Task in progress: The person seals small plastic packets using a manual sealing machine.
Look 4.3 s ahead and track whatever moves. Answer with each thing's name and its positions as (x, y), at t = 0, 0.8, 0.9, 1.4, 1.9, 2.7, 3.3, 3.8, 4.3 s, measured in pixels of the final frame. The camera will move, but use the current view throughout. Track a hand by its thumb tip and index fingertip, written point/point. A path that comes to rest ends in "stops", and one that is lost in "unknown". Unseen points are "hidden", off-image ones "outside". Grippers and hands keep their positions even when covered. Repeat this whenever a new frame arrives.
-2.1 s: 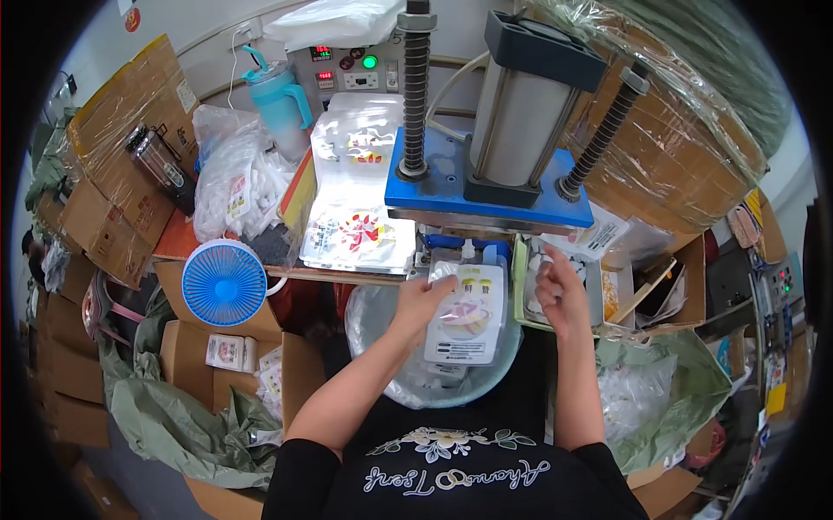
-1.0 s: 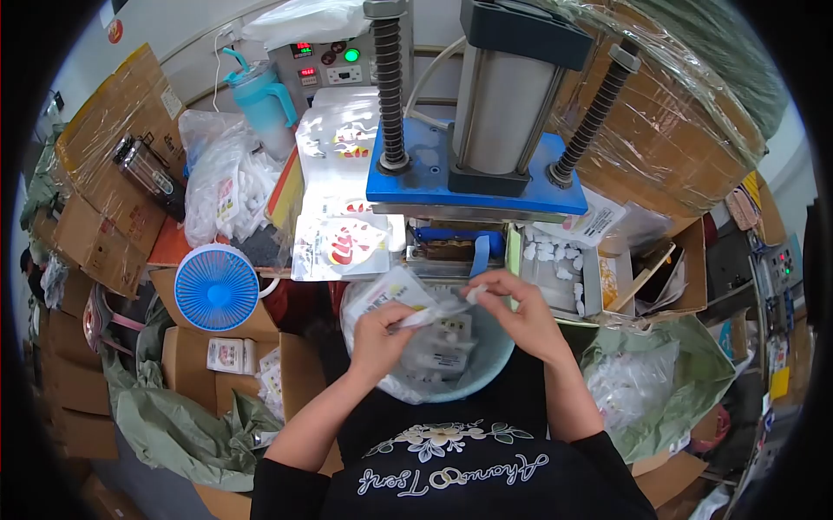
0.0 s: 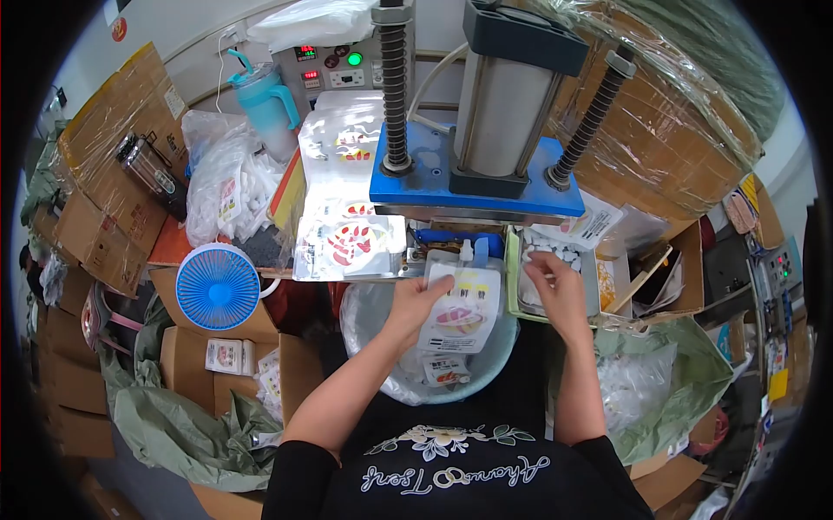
printed white pouch: (459, 309) (457, 291) (457, 291) hidden hidden hidden hidden hidden hidden
printed white pouch: (349, 246) (341, 252) (351, 262) (444, 336) (460, 303) (452, 305) hidden hidden hidden
printed white pouch: hidden hidden (351, 225) (351, 225) (351, 225) (358, 246) (442, 338) (462, 303) (453, 287)
printed white pouch: hidden hidden hidden hidden hidden (349, 226) (349, 226) (349, 226) (360, 244)
white plastic spout: hidden (535, 273) (532, 270) (463, 313) (462, 293) (461, 260) hidden hidden hidden
white plastic spout: hidden hidden hidden hidden hidden (538, 263) (463, 313) hidden hidden
left hand: (452, 280)/(456, 289) (341, 271)/(344, 260) (352, 274)/(352, 266) (432, 334)/(428, 338) (449, 267)/(454, 272) (359, 262)/(354, 261) (428, 335)/(426, 336) (447, 274)/(451, 279) (379, 282)/(370, 245)
right hand: (531, 270)/(533, 258) (536, 280)/(537, 268) (533, 278)/(536, 265) (469, 319)/(461, 302) (531, 266)/(529, 251) (538, 270)/(542, 262) (466, 322)/(460, 304) (544, 284)/(557, 260) (544, 261)/(546, 251)

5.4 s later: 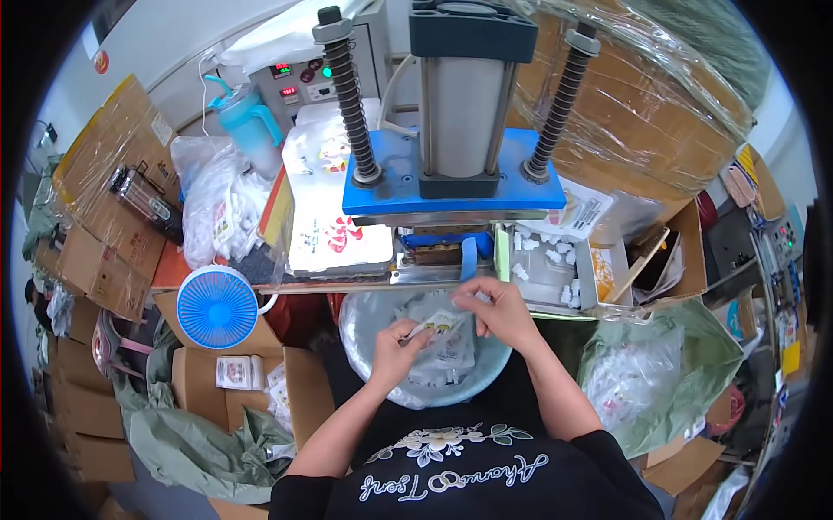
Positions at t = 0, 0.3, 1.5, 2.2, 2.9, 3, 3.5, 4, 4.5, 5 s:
printed white pouch: (341, 242) (341, 242) (426, 301) (445, 334) (458, 304) (449, 302) (456, 293) hidden hidden hidden
printed white pouch: hidden hidden (341, 245) (341, 245) (341, 245) (341, 245) (336, 249) (431, 320) (442, 308) (443, 293)
white plastic spout: (459, 300) (450, 259) hidden hidden hidden hidden hidden hidden hidden hidden
white plastic spout: hidden hidden (500, 266) (458, 297) hidden hidden hidden hidden hidden hidden
white plastic spout: hidden hidden hidden hidden hidden hidden hidden (460, 296) (444, 248) hidden
left hand: (432, 334)/(427, 334) (439, 308)/(439, 314) (400, 316)/(400, 308) (432, 330)/(430, 331) (436, 277)/(438, 277) (422, 281)/(420, 278) (345, 269)/(345, 264) (428, 331)/(424, 329) (429, 288)/(434, 293) (402, 259)/(403, 259)
right hand: (460, 302)/(457, 301) (493, 267)/(491, 249) (503, 273)/(501, 262) (464, 302)/(459, 289) (523, 279)/(522, 269) (522, 276)/(521, 268) (528, 272)/(528, 266) (464, 299)/(465, 288) (507, 262)/(507, 248) (522, 268)/(523, 252)

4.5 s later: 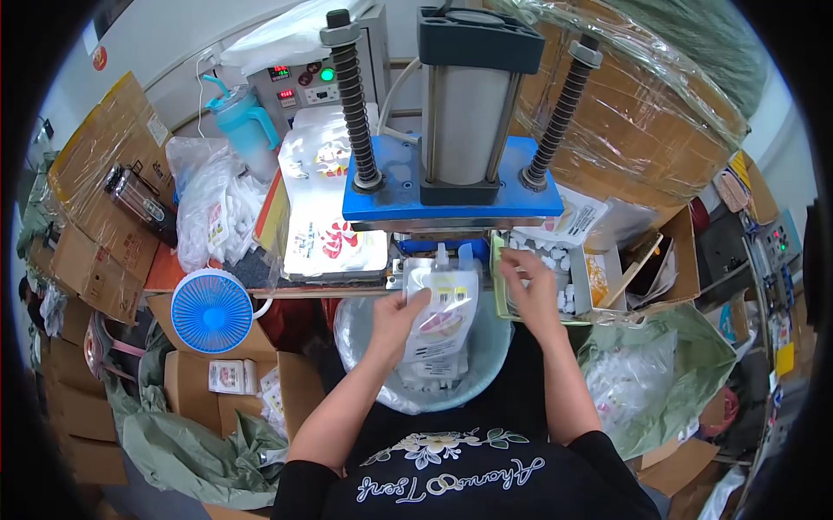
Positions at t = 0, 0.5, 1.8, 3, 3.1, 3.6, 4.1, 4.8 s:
printed white pouch: (336, 244) (336, 244) (439, 345) (444, 295) (444, 295) (444, 295) hidden hidden
printed white pouch: hidden hidden (335, 247) (335, 247) (340, 264) (411, 312) (435, 339) (446, 311)
white plastic spout: hidden hidden hidden (531, 278) (527, 275) (455, 291) (453, 320) hidden
left hand: (426, 294)/(431, 299) (400, 264)/(400, 265) (429, 336)/(426, 338) (369, 286)/(349, 248) (349, 288)/(344, 271) (402, 322)/(401, 318) (423, 340)/(418, 345) (430, 282)/(435, 283)
right hand: (503, 268)/(503, 254) (518, 274)/(518, 258) (461, 307)/(457, 299) (533, 284)/(529, 272) (531, 281)/(531, 272) (459, 299)/(458, 285) (460, 320)/(455, 306) (518, 263)/(520, 242)

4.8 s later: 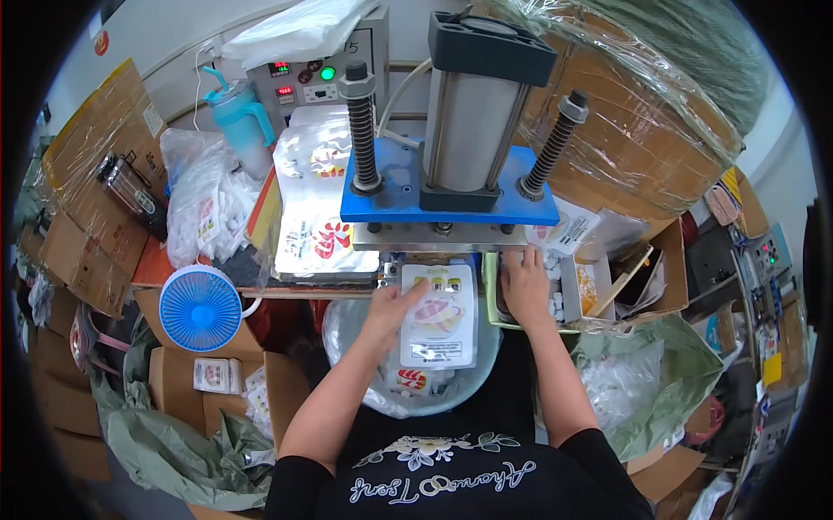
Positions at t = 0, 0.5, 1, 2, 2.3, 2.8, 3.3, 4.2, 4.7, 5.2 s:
printed white pouch: (328, 244) (334, 265) (397, 323) (439, 316) (424, 316) (416, 296) hidden hidden hidden hidden
printed white pouch: hidden hidden (330, 252) (330, 252) (330, 252) (330, 252) (330, 252) (330, 252) (325, 250) (422, 339)
white plastic spout: hidden (532, 259) (534, 276) (435, 255) hidden hidden hidden hidden hidden hidden
left hand: (422, 286)/(427, 288) (343, 296)/(338, 261) (394, 337)/(390, 340) (432, 290)/(435, 289) (417, 292)/(421, 291) (353, 266)/(340, 246) (371, 262)/(358, 245) (365, 277)/(337, 243) (339, 285)/(344, 265) (423, 340)/(415, 338)
right hand: (509, 270)/(512, 250) (531, 266)/(532, 248) (530, 282)/(536, 273) (516, 301)/(522, 270) (505, 284)/(508, 273) (551, 257)/(540, 252) (542, 271)/(533, 263) (538, 279)/(533, 279) (528, 273)/(524, 274) (507, 281)/(502, 278)

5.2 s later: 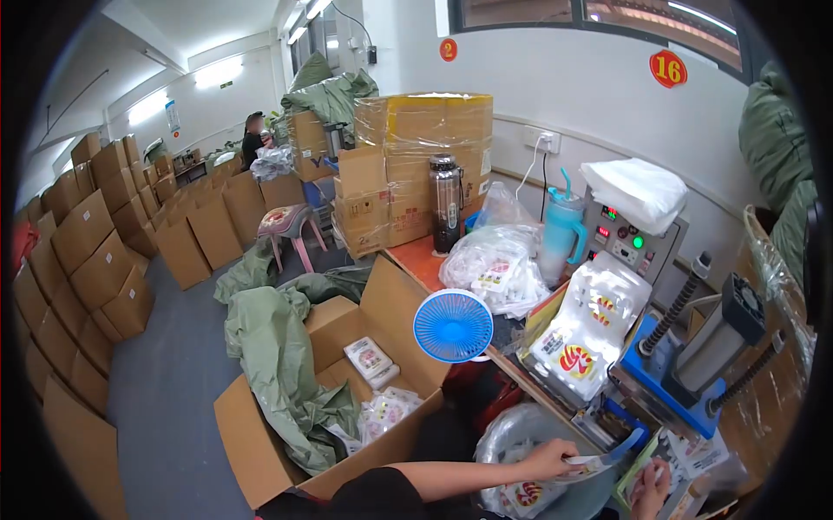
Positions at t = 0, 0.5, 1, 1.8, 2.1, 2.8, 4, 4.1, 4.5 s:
printed white pouch: (582, 465) (563, 472) (583, 470) hidden hidden hidden hidden hidden hidden
printed white pouch: (570, 361) (570, 361) (570, 361) (574, 375) (574, 384) (571, 478) (592, 442) (592, 442) hidden
printed white pouch: hidden hidden hidden hidden hidden (583, 362) (564, 397) (563, 421) (561, 480)
white plastic spout: hidden (608, 464) (620, 444) hidden hidden hidden hidden hidden hidden
left hand: (580, 467)/(574, 464) (558, 475)/(555, 471) (588, 462)/(580, 465) (591, 392)/(586, 385) (561, 406)/(572, 391) (562, 475)/(556, 476) (561, 415)/(563, 411) (571, 441)/(566, 435) (555, 474)/(554, 472)
right hand: (653, 465)/(650, 462) (607, 467)/(608, 461) (647, 462)/(647, 452) (671, 477)/(667, 468) (671, 477)/(666, 473) (590, 473)/(590, 464) (653, 473)/(653, 466) (646, 462)/(645, 455) (587, 480)/(587, 476)

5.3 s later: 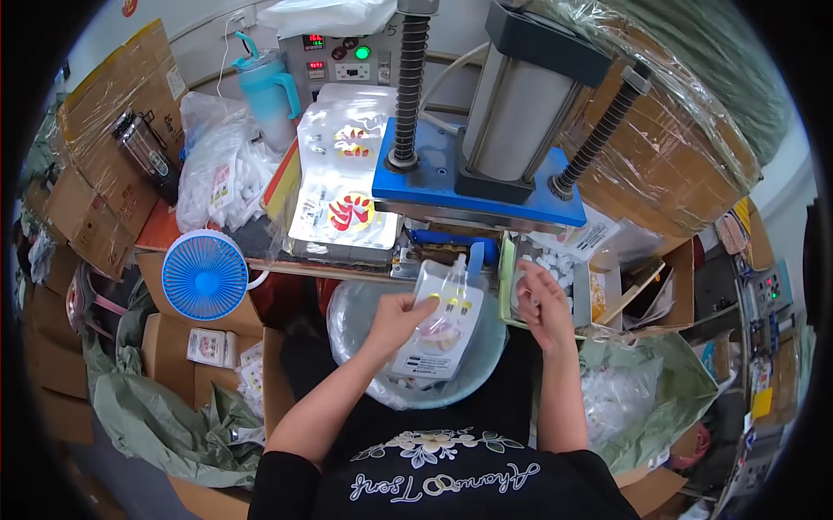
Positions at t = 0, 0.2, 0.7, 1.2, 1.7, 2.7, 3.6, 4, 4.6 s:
printed white pouch: (437, 322) (448, 305) (447, 294) (447, 294) hidden hidden hidden hidden hidden
printed white pouch: (345, 214) (345, 214) (345, 214) (398, 300) (434, 349) (449, 292) hidden hidden hidden
printed white pouch: hidden hidden hidden (345, 215) (345, 215) (345, 232) (435, 326) (447, 314) (446, 291)
white plastic spout: (459, 265) (453, 245) hidden hidden hidden hidden hidden hidden hidden
white plastic spout: hidden hidden hidden hidden hidden hidden (457, 304) (457, 249) hidden
left hand: (437, 303)/(437, 309) (440, 275)/(440, 284) (374, 267)/(355, 225) (404, 317)/(400, 310) (425, 339)/(422, 342) (365, 277)/(358, 241) (421, 330)/(419, 329) (438, 288)/(439, 293) (374, 284)/(365, 238)
right hand: (529, 277)/(517, 264) (565, 269)/(551, 256) (547, 273)/(534, 264) (531, 271)/(532, 262) (459, 321)/(460, 304) (525, 276)/(525, 256) (460, 302)/(459, 294) (551, 258)/(539, 248) (547, 268)/(537, 262)

